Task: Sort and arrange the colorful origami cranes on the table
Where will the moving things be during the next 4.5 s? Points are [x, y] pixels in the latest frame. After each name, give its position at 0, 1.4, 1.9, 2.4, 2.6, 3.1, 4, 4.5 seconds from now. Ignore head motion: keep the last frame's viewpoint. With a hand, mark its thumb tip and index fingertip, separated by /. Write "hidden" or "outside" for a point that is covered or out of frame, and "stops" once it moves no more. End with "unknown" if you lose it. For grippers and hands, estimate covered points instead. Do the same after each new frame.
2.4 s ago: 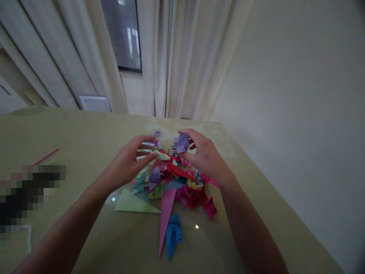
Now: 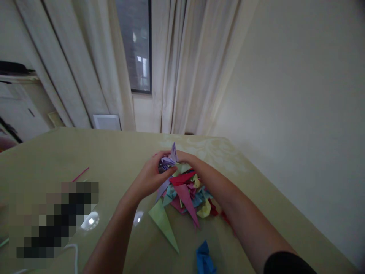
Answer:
pile of colorful origami: [184, 186] [199, 203] [186, 193] [197, 204] stops
light green paper pinwheel: [182, 168] [201, 197] [179, 184] [177, 193] [177, 193] [177, 193] [181, 197] [232, 169]
pink paper airplane: [186, 199] [185, 215] [200, 221] [201, 220] [201, 220] [201, 220] [198, 218] [197, 218]
light green paper airplane: [163, 222] outside outside hidden hidden hidden hidden hidden
blue origami crane: [205, 259] [205, 259] [187, 206] [172, 211] [169, 218] stops
left hand: [177, 167]/[174, 155] outside/[203, 249] [188, 210]/[191, 195] [175, 196]/[167, 202] [153, 189]/[141, 212] [205, 242]/[203, 262] [170, 199]/[170, 195] [195, 216]/[198, 209]
right hand: [161, 153]/[163, 153] [210, 209]/[213, 180] [207, 187]/[204, 180] [222, 184]/[232, 200] [195, 225]/[214, 241] [225, 192]/[230, 210] [191, 220]/[198, 178] [233, 173]/[230, 176]

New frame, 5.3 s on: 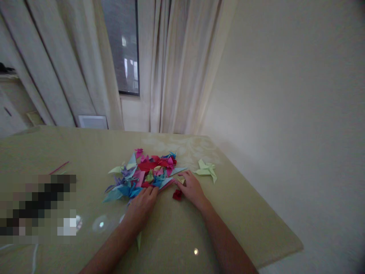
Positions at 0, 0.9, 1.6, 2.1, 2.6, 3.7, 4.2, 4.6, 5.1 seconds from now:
pink paper airplane: [167, 185] [165, 180] [152, 175] [169, 177] hidden [144, 179] [141, 180] [150, 175] [147, 175]
light blue paper airplane: [165, 181] [162, 193] [165, 177] [168, 171] hidden [160, 180] [150, 175] [153, 179] [154, 179]
light blue paper airplane: [179, 170] [179, 170] [179, 170] [179, 170] [176, 172] [176, 167] [168, 171] [159, 181] [167, 177]
left hand: [149, 198]/[158, 193] [160, 187]/[163, 187] [154, 185]/[158, 174] [159, 192]/[166, 177] unknown
right hand: [175, 182]/[177, 176] [180, 171]/[177, 175] [170, 176]/[172, 179] [167, 181]/[167, 181] [182, 173]/[179, 168] [182, 172]/[184, 172] [170, 181]/[170, 177] [158, 189]/[162, 191] [166, 188]/[169, 191]

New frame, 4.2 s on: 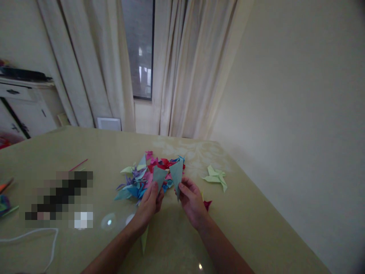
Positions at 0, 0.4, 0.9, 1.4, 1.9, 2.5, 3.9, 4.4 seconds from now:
pink paper airplane: [151, 181] [159, 177] [156, 177] [159, 179] [165, 181] [166, 182] hidden hidden
light blue paper airplane: [159, 177] [162, 181] [163, 181] [164, 181] [168, 192] [165, 194] [172, 196] [187, 184]
light blue paper airplane: [177, 174] [167, 184] [176, 180] [168, 182] [170, 189] [167, 195] [174, 195] [189, 183]
left hand: [159, 181]/[164, 190] [162, 185]/[165, 195] [163, 185]/[167, 193] [163, 187]/[166, 199] [165, 186]/[171, 200] [162, 186]/[166, 197] [168, 189]/[170, 213] [172, 189]/[172, 199]
right hand: [179, 184]/[179, 180] [166, 192]/[170, 194] [175, 191]/[177, 195] [167, 198]/[164, 191] [174, 190]/[173, 182] [176, 193]/[171, 192] [174, 189]/[174, 192] [193, 174]/[193, 180]

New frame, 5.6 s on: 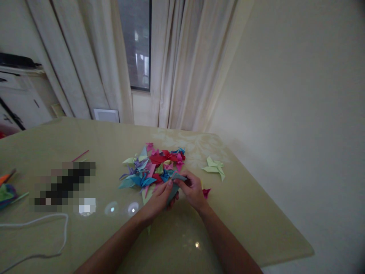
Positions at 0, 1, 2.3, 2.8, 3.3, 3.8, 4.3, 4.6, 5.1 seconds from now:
light blue paper airplane: [175, 186] [174, 185] [174, 183] [177, 181] [181, 179] [197, 216] [188, 215] [195, 215] [197, 214]
light blue paper airplane: [176, 185] [175, 183] [175, 182] [178, 180] [182, 178] [198, 216] [190, 215] [196, 216] [198, 215]
red origami flower: [188, 189] [188, 189] [188, 189] [188, 189] [188, 189] [188, 189] [190, 181] stops
magenta origami flower: [206, 193] [206, 193] [206, 193] [206, 193] [206, 193] [205, 190] [204, 188] stops
left hand: [174, 180]/[177, 193] [171, 178]/[177, 196] [171, 178]/[172, 196] [172, 179]/[177, 195] [176, 184]/[172, 194] [187, 214]/[184, 219] [180, 229]/[181, 209] [182, 222]/[186, 215] [181, 217]/[188, 210]
right hand: [174, 180]/[176, 181] [175, 180]/[175, 183] [174, 179]/[174, 182] [180, 174]/[179, 178] [206, 162]/[200, 163] [186, 202]/[185, 177] [191, 193]/[191, 175] [197, 197]/[194, 177] [196, 194]/[194, 176]

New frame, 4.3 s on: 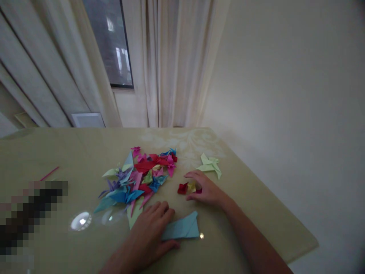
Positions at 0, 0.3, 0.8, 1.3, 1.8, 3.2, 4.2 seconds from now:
light blue paper airplane: [184, 228] [191, 227] [194, 224] [198, 229] stops
light blue paper airplane: [185, 228] [192, 227] [195, 224] [199, 229] stops
red origami flower: [182, 189] [182, 188] [182, 188] [181, 188] [198, 187] stops
yellow origami flower: [192, 186] [192, 186] [191, 186] [198, 186] [205, 185] hidden [210, 184]
magenta origami flower: [199, 193] [199, 191] [198, 190] hidden hidden hidden [211, 193]
light blue origami flower: [160, 180] [160, 180] [160, 180] [160, 180] [160, 180] [183, 187] [183, 192]
left hand: [176, 245]/[176, 220] [178, 235]/[181, 226] [177, 230]/[183, 220] [181, 229]/[185, 224] [176, 212]/[180, 205] [179, 200]/[185, 186] [167, 174]/[171, 172]
right hand: [186, 200]/[184, 179] [192, 203]/[187, 180] [192, 200]/[188, 179] [181, 193]/[178, 186] [197, 193]/[197, 186] [197, 200]/[194, 181] [203, 173]/[202, 171]

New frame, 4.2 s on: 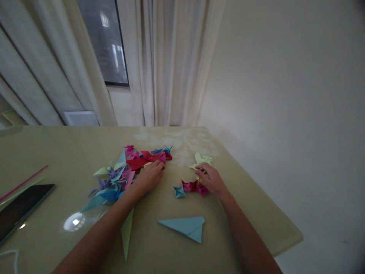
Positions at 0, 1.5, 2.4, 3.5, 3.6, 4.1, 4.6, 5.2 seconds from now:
red origami flower: [189, 186] [189, 186] [186, 175] [182, 173] [182, 173] [182, 173] [182, 173] [189, 176]
yellow origami flower: [199, 181] [190, 177] [190, 177] [190, 177] [190, 177] [190, 177] [194, 177] [198, 177]
magenta origami flower: [202, 190] [202, 190] [193, 181] hidden hidden hidden hidden [196, 184]
bright pink origami lily: [161, 158] [160, 158] [171, 172] [186, 185] [185, 188] [186, 183] [196, 175] [197, 165]
dark blue origami flower: [146, 184] [146, 184] hidden [147, 185] [148, 187] [148, 185] [160, 179] [182, 177]
left hand: [160, 173]/[165, 171] [161, 155]/[163, 154] [171, 168]/[175, 168] [143, 181]/[151, 179] [141, 184]/[149, 183] [145, 180]/[150, 181] [159, 175]/[163, 177] [185, 180]/[188, 169]
right hand: [195, 170]/[195, 169] [205, 156]/[200, 152] [184, 179]/[188, 167] [188, 188]/[190, 190] [188, 189]/[190, 191] [190, 185]/[189, 186] [202, 172]/[203, 174] [200, 166]/[200, 167]

